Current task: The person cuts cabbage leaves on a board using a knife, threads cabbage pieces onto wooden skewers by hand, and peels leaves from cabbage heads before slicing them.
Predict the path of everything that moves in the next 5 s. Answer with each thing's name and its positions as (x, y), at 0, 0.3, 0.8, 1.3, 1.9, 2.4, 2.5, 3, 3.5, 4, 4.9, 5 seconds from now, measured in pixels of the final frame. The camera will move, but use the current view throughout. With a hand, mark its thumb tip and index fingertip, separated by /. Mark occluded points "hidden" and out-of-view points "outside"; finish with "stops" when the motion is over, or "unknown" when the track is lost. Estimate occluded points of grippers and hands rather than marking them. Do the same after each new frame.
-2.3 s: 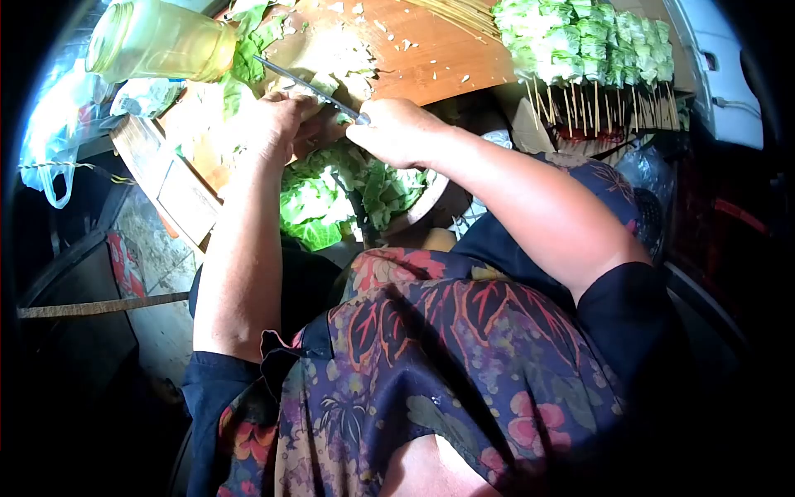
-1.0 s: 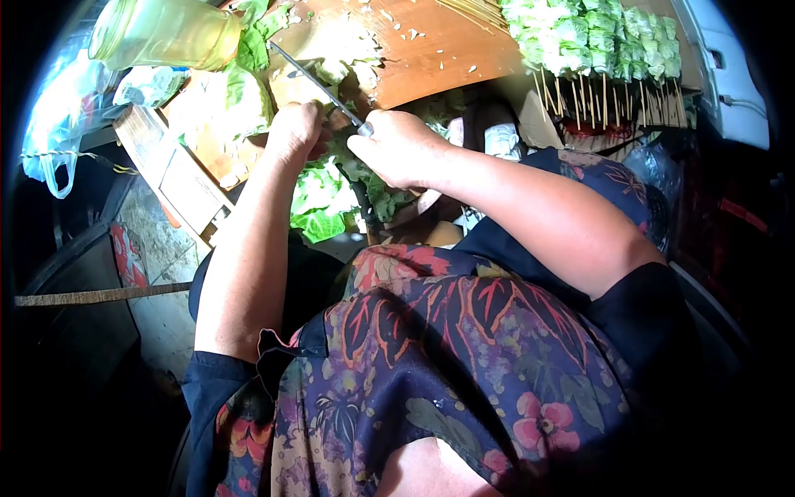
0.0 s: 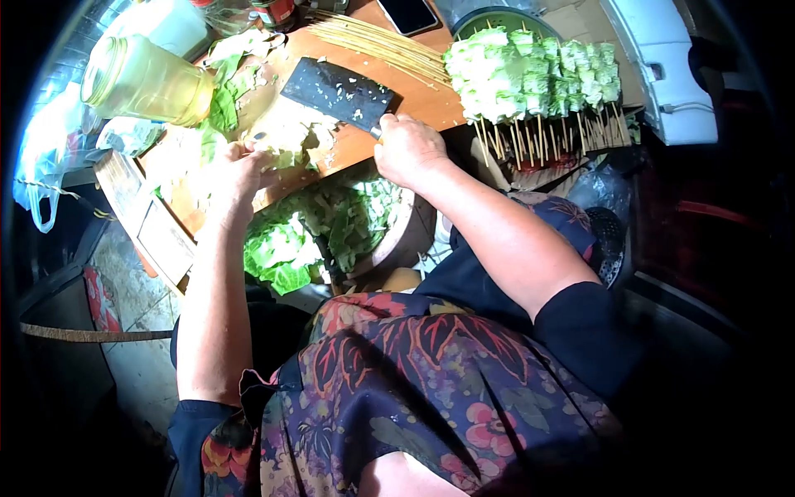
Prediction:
cleaver with wooden handle: (352, 99) (331, 110) stops
wooden skewer: hidden hidden hidden (371, 91) (311, 164) (286, 175) (283, 175) (282, 170) (295, 148) (321, 106) (312, 144) (308, 148)
pale cabbage piece: (283, 152) (283, 152) (270, 159) (280, 163) (261, 144) (228, 139) (227, 140) (230, 133) (304, 144) (325, 102) (316, 144) (313, 147)
pale cabbage piece: hidden hidden hidden hidden hidden hidden hidden hidden (276, 162) (280, 132) (240, 101) (237, 103)
left hand: (265, 151)/(261, 149) (262, 151)/(261, 146) (269, 166)/(266, 165) (287, 173)/(276, 162) (262, 149)/(259, 143) (224, 147)/(223, 147) (224, 146)/(222, 146) (235, 138)/(228, 133) (307, 166)/(298, 138) (283, 132)/(272, 124) (236, 107)/(235, 104) (233, 108)/(231, 104)
right hand: (388, 142)/(392, 131) (399, 79)/(408, 71) (406, 80)/(414, 79) (409, 110)/(414, 109) (349, 173)/(368, 180) (331, 183)/(353, 182) (331, 182)/(354, 183) (322, 185)/(325, 184) (326, 153)/(330, 164) (342, 117)/(347, 128) (351, 155)/(349, 164) (346, 158)/(344, 167)

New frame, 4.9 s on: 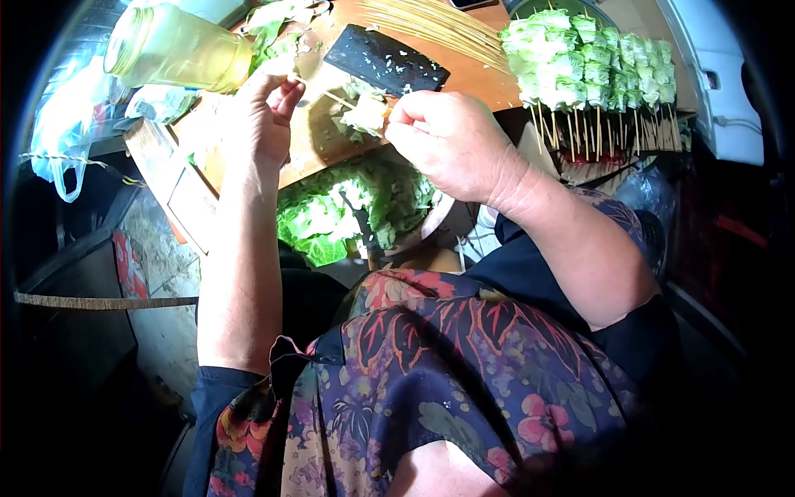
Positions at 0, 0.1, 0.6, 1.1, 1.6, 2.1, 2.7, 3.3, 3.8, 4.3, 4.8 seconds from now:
cleaver with wooden handle: (396, 68) (396, 68) (396, 68) (396, 68) (396, 68) (371, 88) (342, 148) (322, 147) (326, 142) (330, 132) (358, 95)
wooden skewer: (364, 114) (360, 118) (354, 124) (369, 108) (417, 56) (462, 57) stops
cabbage wedge: (214, 122) (214, 122) (214, 122) (214, 122) (214, 122) (245, 129) (250, 135) (302, 144) (305, 141) (307, 141) (307, 131)
pale cabbage piece: (366, 114) (363, 118) (355, 123) (370, 107) (419, 59) (462, 51) stops
pale cabbage piece: (281, 67) (277, 69) (281, 62) (351, 88) (409, 46) (453, 40) stops
left hand: (277, 72)/(275, 70) (273, 73)/(271, 70) (272, 74)/(269, 59) (328, 94)/(333, 74) (256, 91)/(249, 74) (243, 137)/(223, 124) (245, 136)/(233, 128) (293, 125)/(289, 115) (296, 121)/(295, 115) (297, 118)/(294, 113) (295, 117)/(291, 120)
right hand: (405, 129)/(401, 139) (399, 132)/(396, 141) (384, 141)/(389, 150) (388, 122)/(395, 133) (434, 81)/(434, 94) (434, 105)/(439, 84) (430, 152)/(410, 123) (400, 173)/(390, 150) (392, 178)/(390, 156) (383, 161)/(388, 151) (396, 132)/(400, 121)

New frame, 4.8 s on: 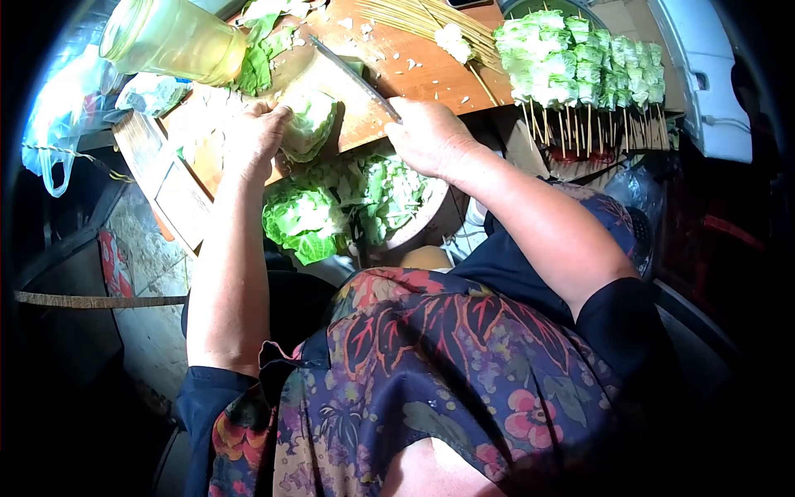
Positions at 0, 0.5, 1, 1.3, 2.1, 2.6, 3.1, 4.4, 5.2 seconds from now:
cleaver with wooden handle: (360, 83) (332, 120) (328, 115) (318, 108) (345, 91) (346, 121) (329, 115) (353, 95) (348, 103)
cabbage wedge: (302, 123) (302, 120) (301, 121) (304, 119) (242, 120) stops
light green cabbage piece: hidden hidden hidden hidden (318, 99) (314, 118) (308, 116) (321, 95) (296, 97)
left hand: (288, 109)/(283, 112) (296, 103)/(285, 112) (296, 101)/(287, 112) (298, 104)/(284, 112) (308, 90)/(296, 77) (308, 114)/(307, 121) (314, 110)/(306, 118) (333, 94)/(312, 84) (283, 86)/(285, 88)
right hand: (391, 125)/(395, 115) (385, 168)/(380, 149) (378, 158)/(380, 152) (352, 144)/(357, 143) (380, 142)/(383, 135) (385, 171)/(389, 162) (373, 155)/(376, 146) (387, 138)/(389, 131) (390, 142)/(392, 128)

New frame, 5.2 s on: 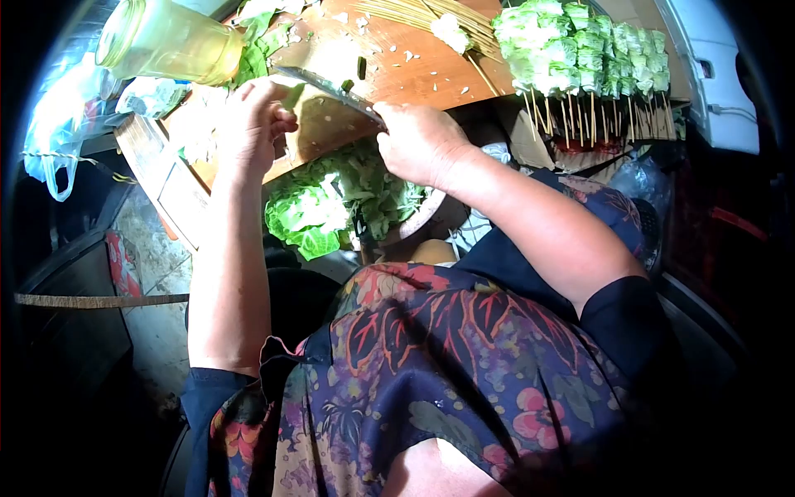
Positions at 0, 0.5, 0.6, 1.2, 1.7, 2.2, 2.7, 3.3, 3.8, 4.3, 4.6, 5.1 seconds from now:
cleaver with wooden handle: (340, 97) (336, 120) (334, 144) stops
wooden skewer: (460, 43) (460, 43) (460, 43) (460, 43) (460, 43) (460, 43) (460, 43) (460, 43) (455, 38) (437, 55) (426, 52) (321, 120)
pale cabbage piece: (455, 39) (455, 39) (455, 39) (455, 39) (455, 39) (455, 39) (455, 39) (455, 39) (453, 37) (446, 58) (431, 55) (342, 126)
pale cabbage piece: (446, 27) (446, 27) (446, 27) (446, 27) (446, 27) (446, 27) (446, 27) (446, 27) (444, 27) (427, 46) (417, 44) (315, 114)
light green cabbage piece: (291, 93) (268, 101) (284, 108) (331, 110) (315, 102) (322, 96) (316, 107) (327, 105) (279, 86) (270, 82) (262, 86) (239, 87)
left hand: (277, 83)/(279, 85) (279, 120)/(265, 85) (300, 123)/(284, 87) (342, 146)/(339, 120) (301, 99)/(311, 92) (309, 105)/(320, 86) (296, 102)/(311, 102) (326, 120)/(322, 91) (270, 92)/(277, 82) (265, 92)/(268, 77) (259, 91)/(261, 77) (233, 89)/(238, 78)
right hand: (387, 135)/(389, 121) (373, 147)/(368, 128) (342, 111)/(342, 100) (340, 90)/(342, 78) (331, 103)/(330, 100) (343, 97)/(348, 97) (339, 115)/(333, 103) (339, 114)/(354, 113) (450, 62)/(461, 56) (465, 71)/(473, 74) (447, 76)/(453, 79) (379, 154)/(387, 150)

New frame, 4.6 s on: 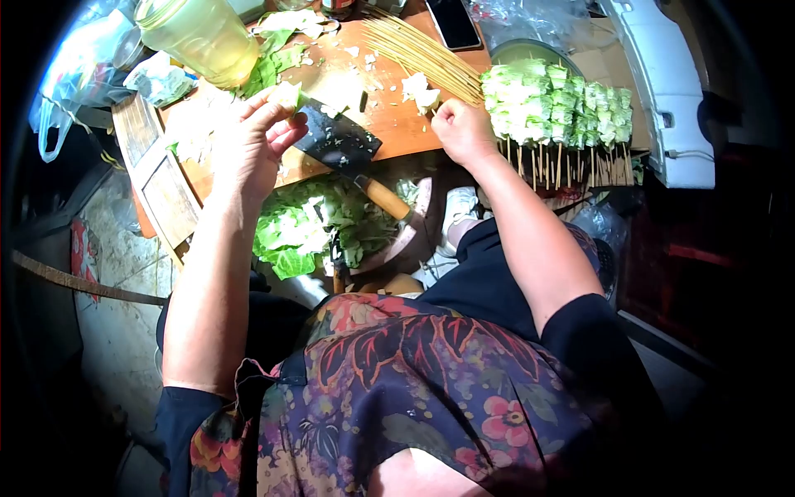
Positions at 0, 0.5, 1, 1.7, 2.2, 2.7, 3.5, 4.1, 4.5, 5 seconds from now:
wooden skewer: (422, 96) (335, 140) (336, 145) (351, 128) (417, 85) (428, 90) (364, 123) (332, 135) (341, 128) (304, 127)
pale cabbage piece: (426, 99) (353, 148) (350, 157) (361, 138) (421, 89) (433, 94) (375, 131) (343, 146) (352, 138) (321, 142)
pale cabbage piece: (415, 87) (327, 134) (328, 138) (342, 120) (409, 72) (421, 79) (356, 113) (323, 126) (333, 119) (299, 121)
light green cabbage piece: (286, 97) (264, 92) (269, 87) (320, 100) (393, 51) (398, 60) (334, 93) (300, 101) (314, 101) (282, 93)
light green cabbage piece: (334, 94) (334, 94) (334, 94) (334, 94) (334, 94) (353, 93) (298, 60) (281, 64) (293, 77) (269, 68)
left hand: (285, 100)/(284, 89) (260, 92)/(262, 84) (277, 104)/(256, 75) (295, 102)/(307, 79) (327, 78)/(324, 70) (349, 96)/(340, 87) (291, 68)/(284, 64) (261, 75)/(258, 68) (268, 75)/(272, 70) (244, 66)/(294, 68)
right hand: (438, 120)/(442, 123) (386, 177)/(393, 175) (372, 179)/(376, 183) (376, 158)/(377, 168) (432, 114)/(421, 117) (440, 121)/(429, 122) (392, 162)/(387, 163) (361, 172)/(361, 174) (371, 164)/(370, 164) (343, 167)/(342, 177)

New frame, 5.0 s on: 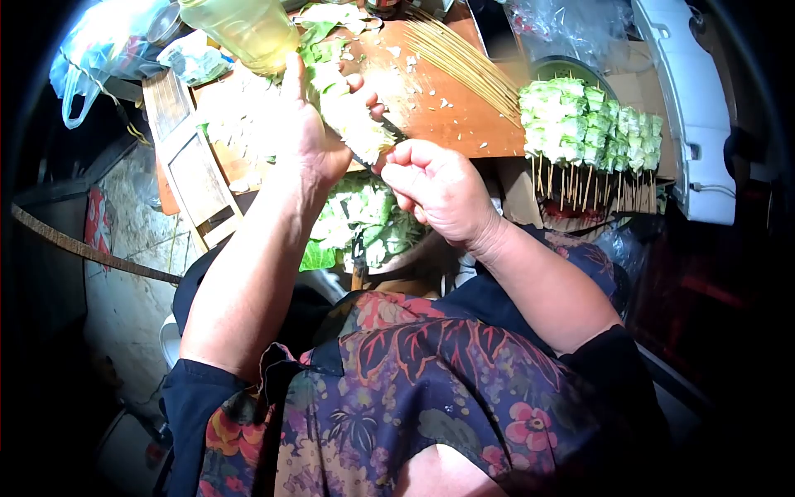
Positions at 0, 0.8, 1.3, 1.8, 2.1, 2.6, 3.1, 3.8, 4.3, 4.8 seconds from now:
cleaver with wooden handle: (373, 134) (373, 134) (373, 134) (373, 134) (373, 134) (389, 150) (408, 141) (381, 166) (361, 150) (341, 130)
wooden skewer: (352, 124) (340, 131) (344, 124) (455, 108) (457, 116) stops
cabbage wedge: (251, 123) (251, 123) (251, 123) (267, 124) (267, 125) (269, 123) (277, 126) (312, 127) stops
pale cabbage piece: (368, 142) (351, 147) (355, 140) (462, 119) (463, 125) stops
pale cabbage piece: (347, 118) (334, 120) (337, 114) (452, 105) stops
light green cabbage piece: (329, 87) (318, 88) (321, 87) (442, 88) (442, 95) stops
light green cabbage piece: (320, 60) (312, 66) (310, 69) (434, 75) (432, 84) stops
left hand: (293, 55)/(343, 63) (282, 57)/(327, 61) (280, 64)/(325, 68) (276, 110)/(256, 90) (277, 122)/(261, 109) (278, 128)/(251, 114) (287, 131)/(280, 127) (320, 123)/(300, 111) stops
right hand: (388, 170)/(385, 179) (363, 166)/(346, 186) (370, 159)/(357, 178) (470, 137)/(471, 138) (478, 146)/(481, 142) (406, 199)/(399, 157) (428, 183)/(424, 149) (403, 219)/(396, 188) (382, 206)/(376, 180) (359, 177)/(356, 169)

